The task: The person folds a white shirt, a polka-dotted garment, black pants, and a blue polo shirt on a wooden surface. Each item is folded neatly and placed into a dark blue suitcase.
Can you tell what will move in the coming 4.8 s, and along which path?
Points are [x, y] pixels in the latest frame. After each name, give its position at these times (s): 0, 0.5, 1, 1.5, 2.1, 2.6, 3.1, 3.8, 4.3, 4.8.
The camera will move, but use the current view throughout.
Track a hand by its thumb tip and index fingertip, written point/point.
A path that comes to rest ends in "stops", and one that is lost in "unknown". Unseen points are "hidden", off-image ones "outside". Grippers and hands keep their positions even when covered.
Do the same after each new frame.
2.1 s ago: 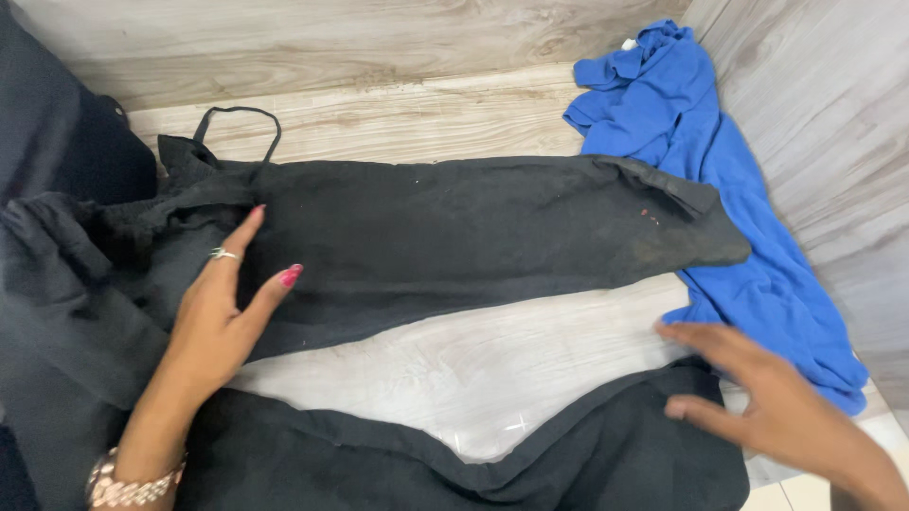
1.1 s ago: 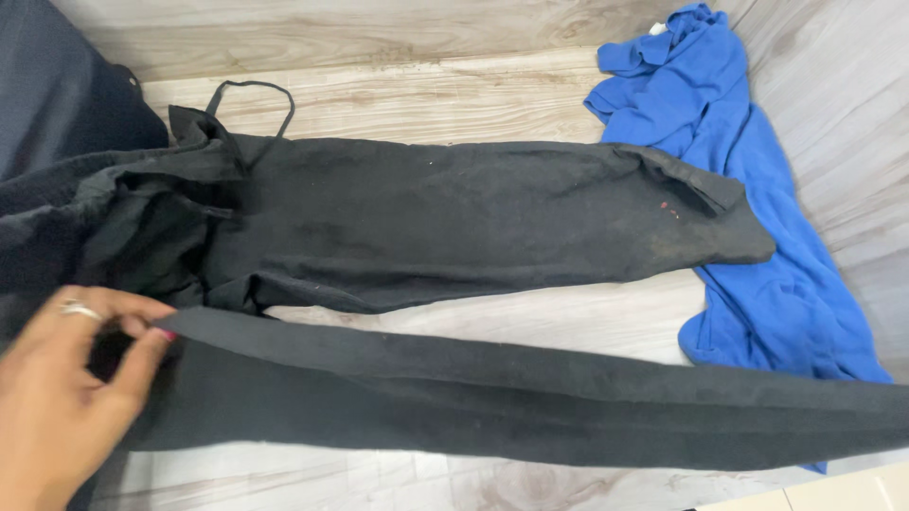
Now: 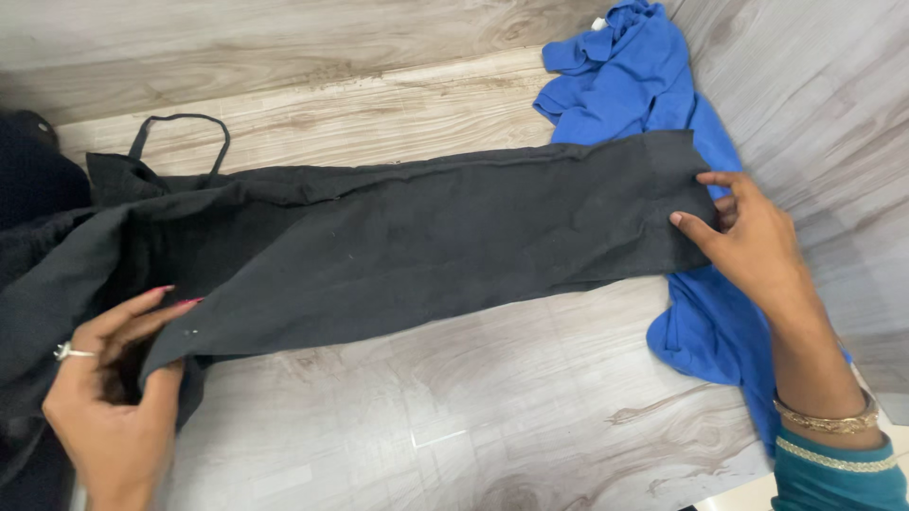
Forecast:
black drawstring pants: [355, 258] [346, 249] [344, 247] [339, 252] [342, 251] [349, 240] [352, 244] [427, 251] [502, 293] [474, 292]
left hand: [181, 352]/[162, 300] [243, 365]/[226, 299] [235, 383]/[251, 308] [226, 365]/[228, 302] [228, 377]/[234, 285] [242, 173]/[248, 156] [284, 170]/[278, 130] [257, 292]/[240, 244] [327, 353]/[332, 313] [167, 276]/[163, 236]
right hand: [678, 223]/[711, 181] [663, 193]/[692, 172] [636, 191]/[631, 176] [656, 168]/[686, 155] [636, 154]/[648, 120] [737, 105]/[759, 105] [668, 142]/[683, 126] [760, 120]/[786, 99] [760, 101]/[798, 55] [501, 251]/[503, 189]

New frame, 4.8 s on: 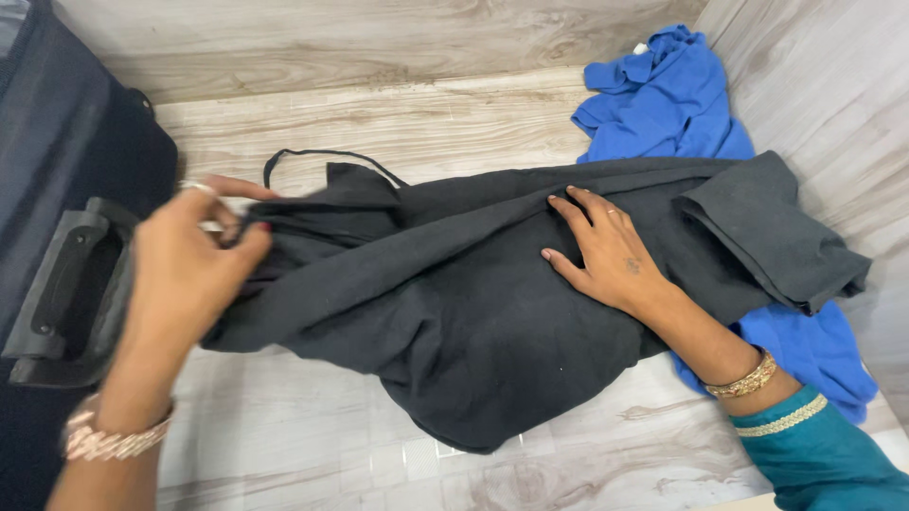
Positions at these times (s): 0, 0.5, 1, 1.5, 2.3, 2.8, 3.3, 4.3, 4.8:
black drawstring pants: [518, 291] [496, 282] [473, 287] [483, 280] [491, 275] [385, 229] [274, 289] [353, 265] [386, 270]
left hand: [255, 240]/[255, 204] [266, 321]/[213, 296] [132, 383]/[35, 323] [249, 228]/[241, 180] [214, 287]/[207, 285] outside [103, 293]/[39, 248] [365, 339]/[359, 317] [385, 177]/[375, 175]
right hand: [548, 255]/[556, 197] [558, 254]/[557, 200] [600, 206]/[587, 201] [571, 256]/[541, 262] [594, 424]/[548, 412] [490, 386]/[448, 294] [520, 334]/[495, 280] [744, 195]/[775, 186] [756, 186]/[775, 180]

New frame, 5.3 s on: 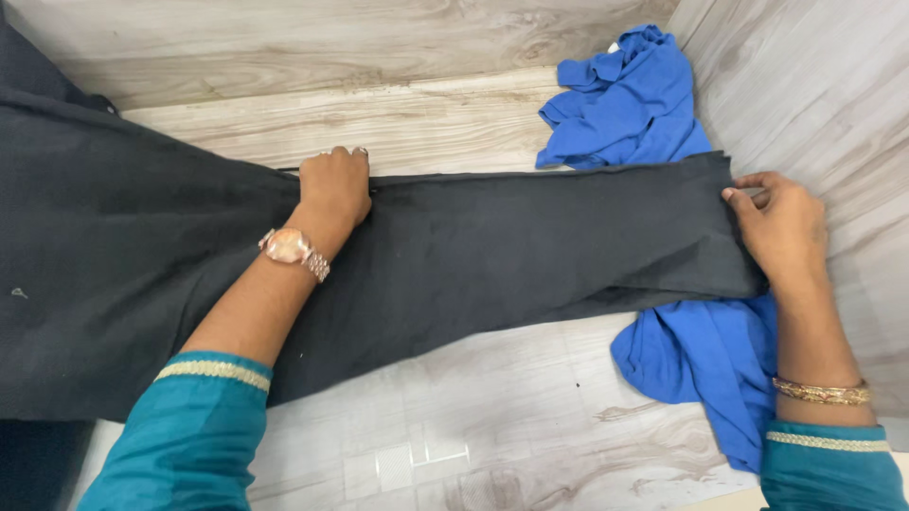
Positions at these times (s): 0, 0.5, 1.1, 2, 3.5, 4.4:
black drawstring pants: [348, 277] [369, 250] [467, 256] [364, 254] [380, 257] [374, 258]
left hand: [359, 179]/[358, 161] [368, 274]/[330, 203] [411, 225]/[371, 180] [491, 241]/[460, 207] [558, 269]/[587, 227] [496, 296]/[539, 264]
right hand: [731, 192]/[745, 186] [784, 190]/[788, 167] [831, 186]/[845, 156] [659, 173]/[664, 123] [651, 282]/[657, 212] [656, 309]/[636, 234]

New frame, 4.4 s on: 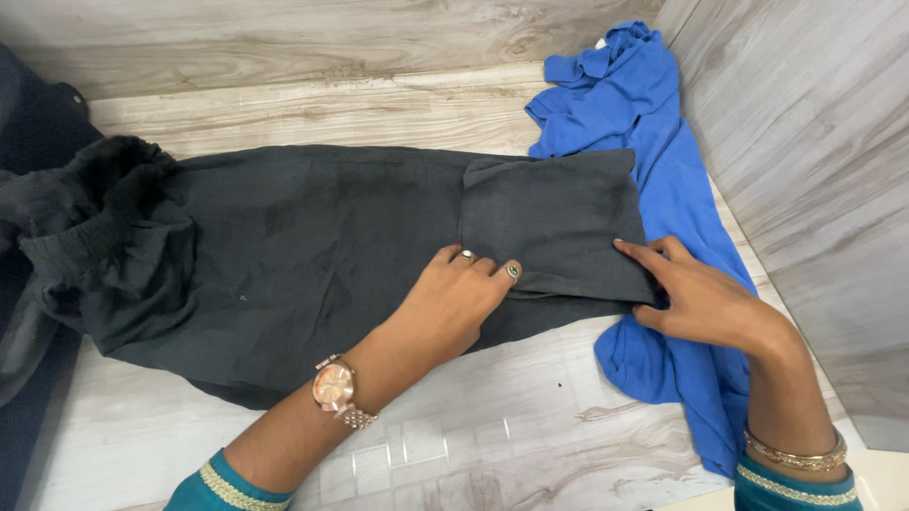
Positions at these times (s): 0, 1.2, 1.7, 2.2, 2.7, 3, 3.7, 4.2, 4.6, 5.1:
black drawstring pants: [348, 255] [414, 267] [477, 275] [468, 278] [471, 281] [490, 282] [254, 290] [357, 271] [374, 259] [312, 42]
left hand: [471, 296]/[516, 265] [389, 274]/[375, 213] [222, 252]/[159, 222] [235, 286]/[206, 280] [294, 256]/[209, 200] [284, 219]/[234, 203] [102, 237]/[26, 174] [320, 167]/[320, 120] [298, 263]/[249, 214] [163, 233]/[151, 205]
right hand: [631, 313]/[615, 237] [676, 245]/[667, 196] [741, 224]/[751, 197] [577, 288]/[587, 231] [517, 347]/[513, 283] [529, 325]/[526, 268] [515, 303]/[499, 243] [441, 245]/[431, 207] [449, 221]/[465, 213] [396, 117]/[333, 51]

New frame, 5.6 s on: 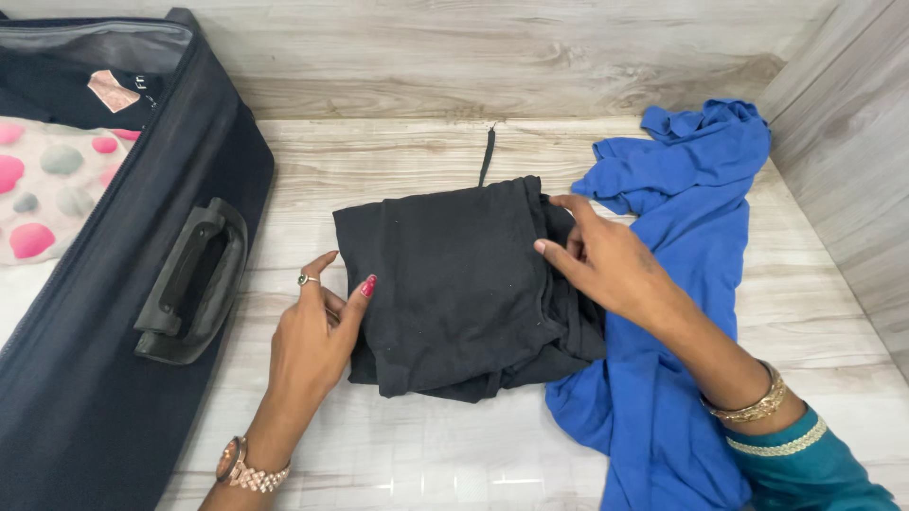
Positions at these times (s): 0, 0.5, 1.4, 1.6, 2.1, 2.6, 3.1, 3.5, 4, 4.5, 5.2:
black drawstring pants: [466, 291] [465, 299] [471, 291] [466, 289] [367, 276] [110, 321] outside outside outside outside outside
left hand: [365, 295]/[330, 269] [372, 319]/[352, 302] [339, 202]/[327, 238] [369, 240]/[337, 290] [306, 304]/[227, 248] unknown
right hand: [540, 255]/[544, 213] [564, 295]/[551, 277] [546, 186]/[577, 204] [526, 228]/[590, 237] [496, 223]/[495, 170] unknown

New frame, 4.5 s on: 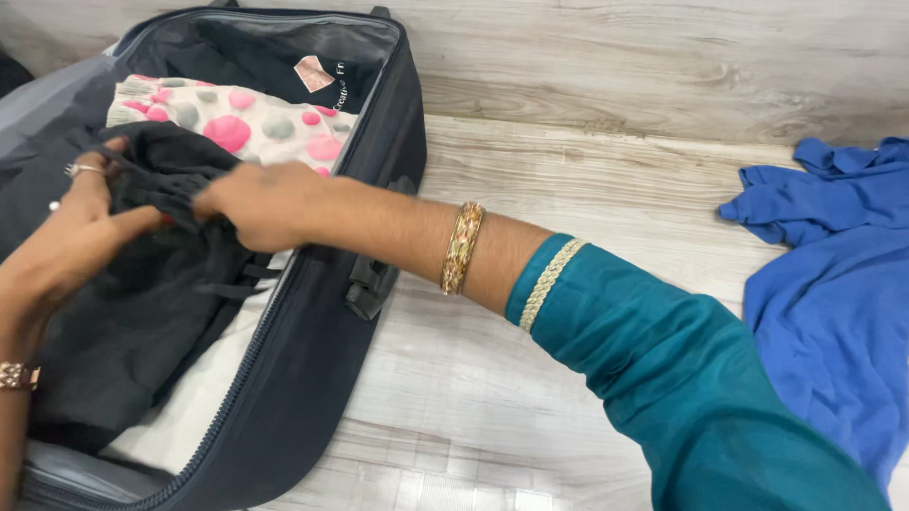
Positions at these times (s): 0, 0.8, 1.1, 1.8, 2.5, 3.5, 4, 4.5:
black drawstring pants: [128, 284] [209, 244] [209, 244] hidden hidden hidden hidden hidden
blue polo shirt: [838, 291] [838, 291] [835, 359] [711, 369] [674, 250] [636, 198] [697, 326] [654, 323]
left hand: [169, 215]/[110, 144] [242, 212]/[236, 154] unknown
right hand: [239, 206]/[171, 192] [627, 305]/[611, 273] [776, 302]/[808, 283] [786, 408]/[769, 399] [838, 355]/[852, 278] outside [861, 309]/[871, 259] [847, 297]/[877, 254]

